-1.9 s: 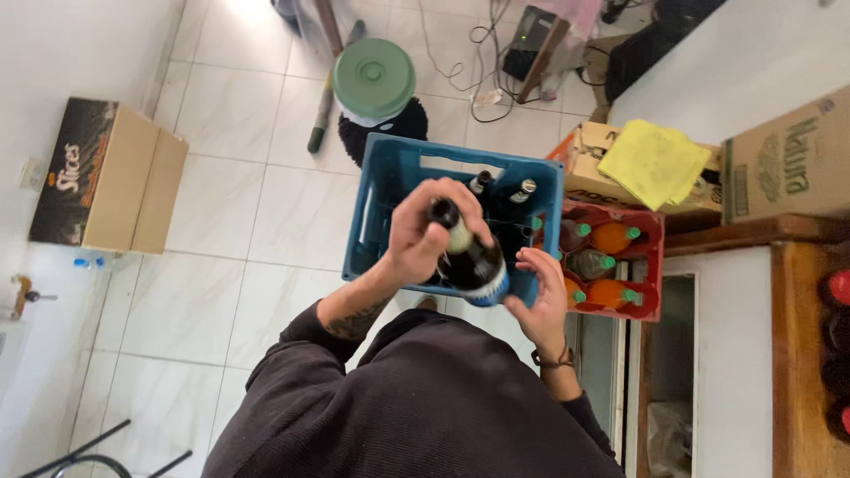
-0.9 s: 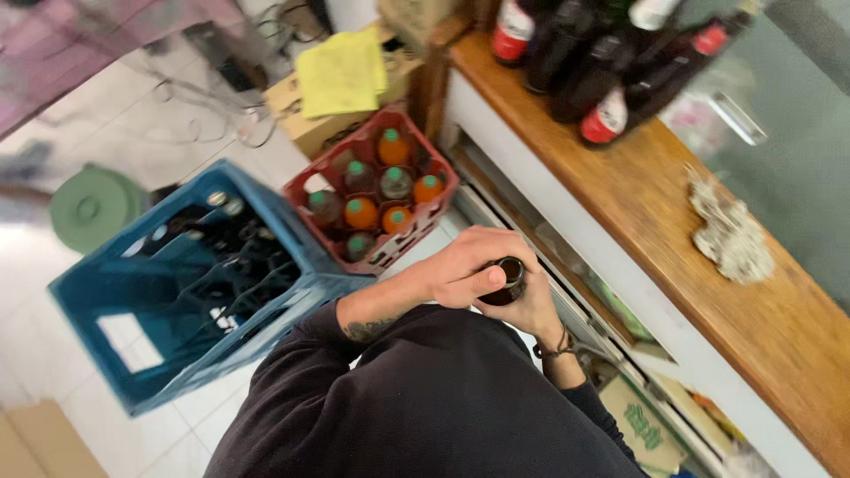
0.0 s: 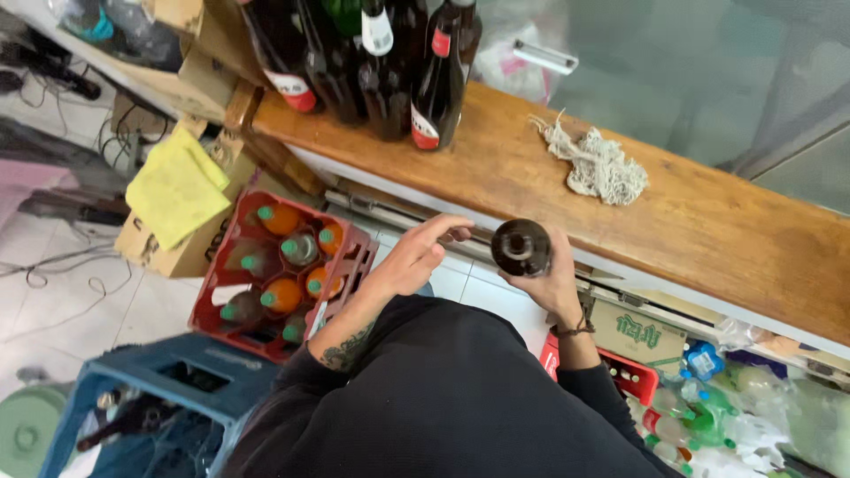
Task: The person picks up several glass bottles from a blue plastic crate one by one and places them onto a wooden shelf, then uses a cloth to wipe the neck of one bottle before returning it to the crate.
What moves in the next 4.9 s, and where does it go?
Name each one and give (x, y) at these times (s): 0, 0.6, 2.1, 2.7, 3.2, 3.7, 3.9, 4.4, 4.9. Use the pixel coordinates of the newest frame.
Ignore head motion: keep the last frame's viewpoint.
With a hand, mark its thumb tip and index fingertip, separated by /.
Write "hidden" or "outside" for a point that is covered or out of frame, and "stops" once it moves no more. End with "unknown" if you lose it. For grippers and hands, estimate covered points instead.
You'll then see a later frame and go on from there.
open brown bottle with blue label and gold neck label: (521, 248) (538, 132) (507, 92) (502, 67) stops
left hand: (440, 250)/(472, 224) (429, 194)/(414, 196) (419, 175)/(403, 183) (438, 235)/(429, 240) (427, 295)/(419, 297) (384, 329)/(378, 331) (356, 344)/(351, 346) (259, 409)/(263, 406) outside/(166, 472)
right hand: (499, 274)/(533, 221) (492, 146)/(526, 115) (470, 126)/(518, 80) (458, 211)/(466, 195) (434, 290)/(428, 276) (397, 339)/(383, 327) (367, 349)/(353, 339) (256, 419)/(253, 406) (201, 476)/(192, 468)

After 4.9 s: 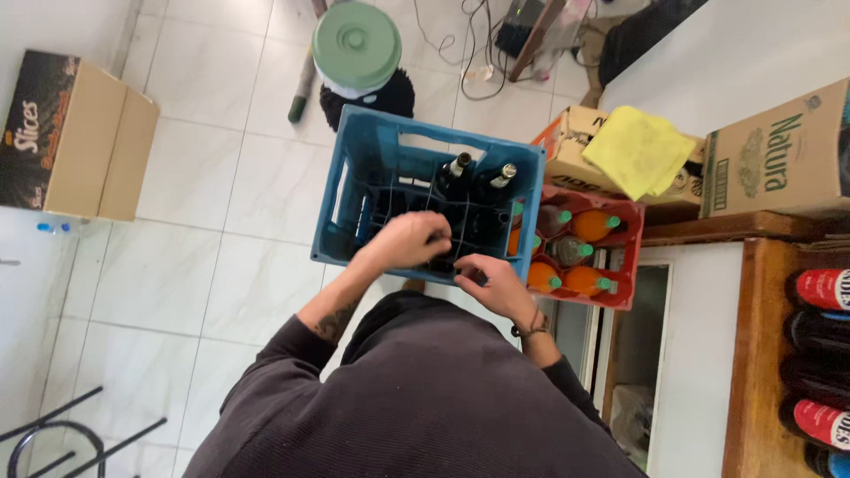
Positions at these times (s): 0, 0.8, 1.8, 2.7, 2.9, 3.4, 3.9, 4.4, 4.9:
open brown bottle with white label: (453, 179) (460, 171) (509, 236) outside outside outside outside outside outside
left hand: (450, 248)/(447, 239) (473, 179)/(468, 154) (482, 185)/(529, 180) outside outside (674, 436)/(661, 443) (697, 426)/(680, 433) (721, 426)/(694, 423) (737, 436)/(692, 422)
right hand: (456, 277)/(456, 263) (456, 266)/(457, 258) (539, 295)/(535, 288) (598, 445)/(663, 437) outside outside outside outside outside

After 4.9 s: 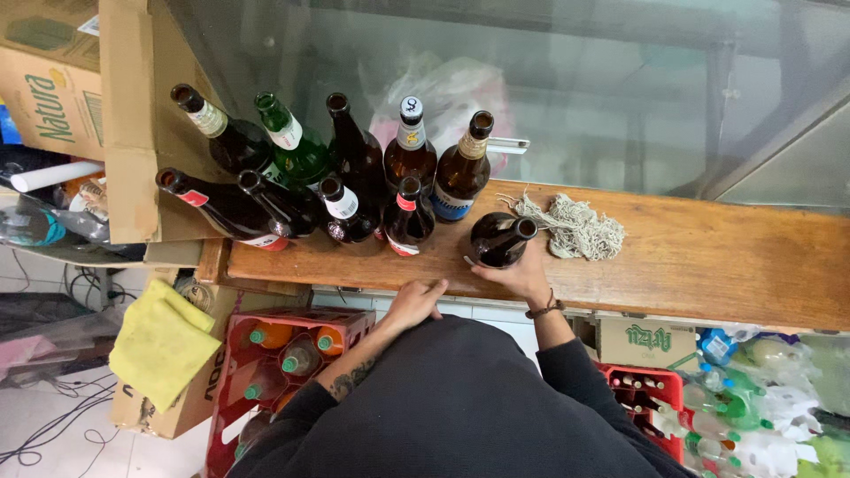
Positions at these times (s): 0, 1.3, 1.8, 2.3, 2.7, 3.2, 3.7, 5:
open brown bottle with white label: (499, 239) (468, 227) (466, 230) (461, 220) stops
left hand: (449, 282)/(443, 315) (454, 284)/(443, 315) (456, 287)/(445, 318) (450, 310)/(449, 328) (436, 386)/(445, 406) (381, 475)/outside outside outside
right hand: (467, 268)/(493, 229) (438, 260)/(480, 217) (442, 276)/(487, 219) (478, 308)/(482, 293) (456, 382)/(455, 370) (416, 440)/(410, 430) outside outside

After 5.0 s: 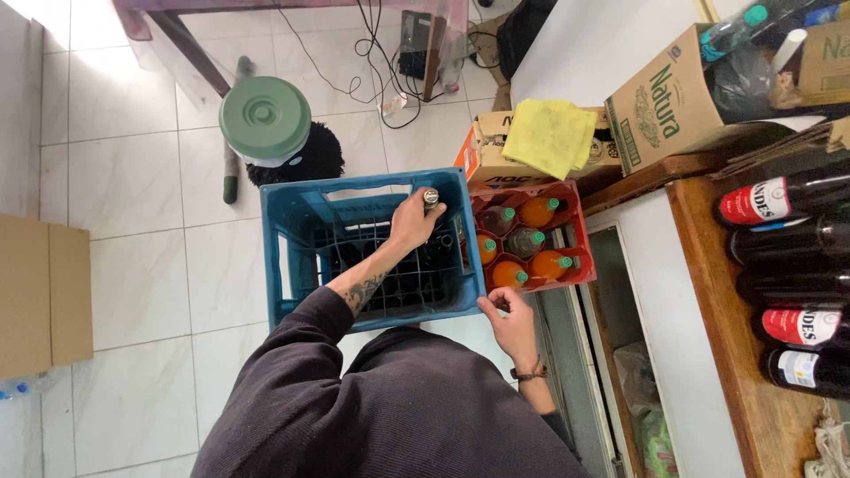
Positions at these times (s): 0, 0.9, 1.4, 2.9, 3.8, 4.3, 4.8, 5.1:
capped brown bottle with blue label: (428, 210) (474, 226) (692, 346) outside outside outside outside outside
left hand: (444, 206)/(435, 192) (493, 217)/(477, 200) (740, 359)/(709, 332) outside (801, 386)/(769, 377) (800, 393)/(768, 382) (786, 414)/(754, 404) (753, 424)/(719, 413)
right hand: (477, 297)/(488, 301) (539, 345)/(542, 342) (613, 410)/(612, 408) (805, 449)/(835, 458) (832, 397)/outside (839, 395)/outside (732, 422)/(749, 411) (700, 434)/(700, 424)

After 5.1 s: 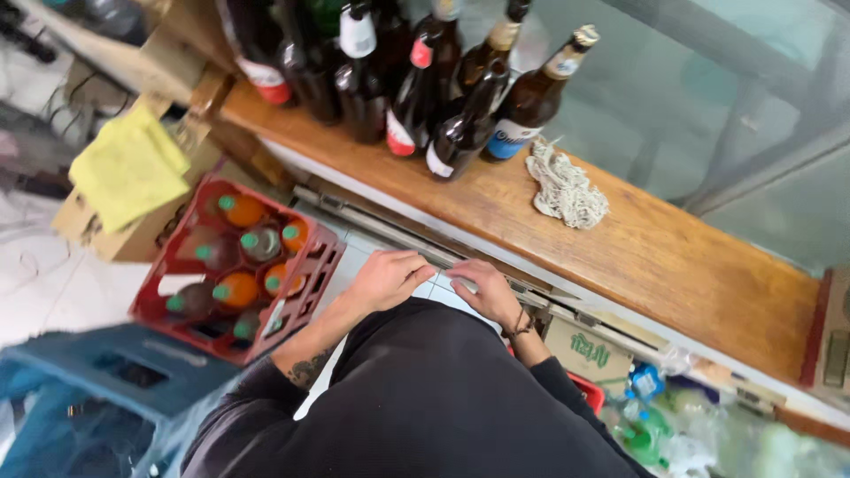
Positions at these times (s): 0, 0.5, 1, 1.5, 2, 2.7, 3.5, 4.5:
open brown bottle with blue-white label and pale neck label: hidden hidden hidden (101, 406) (133, 379) (5, 477) outside (478, 365)
left hand: (432, 266)/(417, 278) (376, 352)/(368, 367) (260, 400)/(261, 416) (93, 416)/(89, 410) (157, 380)/(137, 355) (61, 454)/(36, 420) outside (488, 390)/(508, 347)
right hand: (449, 283)/(444, 275) (407, 348)/(399, 343) (336, 360)/(328, 358) (216, 400)/(209, 397) (185, 387)/(207, 371) (173, 388)/(197, 374) (290, 403)/(282, 370) (438, 345)/(479, 307)

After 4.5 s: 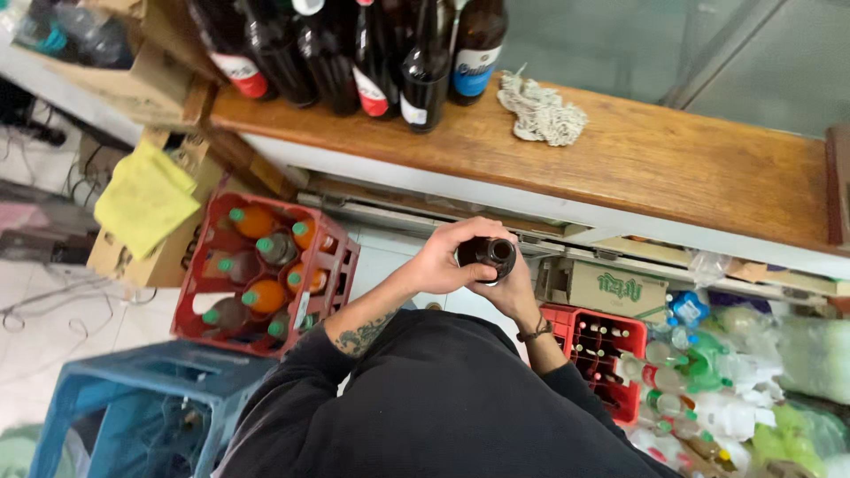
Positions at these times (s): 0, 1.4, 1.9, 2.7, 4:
open brown bottle with blue-white label and pale neck label: (486, 256) (489, 74) (481, 56) (494, 36) (548, 91)
off-white stringy cloth: (542, 112) (542, 112) (542, 112) (533, 148) (566, 115)
left hand: (500, 276)/(510, 236) (447, 166)/(451, 166) (466, 163)/(470, 162) (517, 37)/outside (512, 47)/(512, 80)
right hand: (457, 280)/(487, 238) (457, 140)/(489, 119) (458, 140)/(485, 101) (526, 167)/(540, 171) (569, 128)/(563, 125)

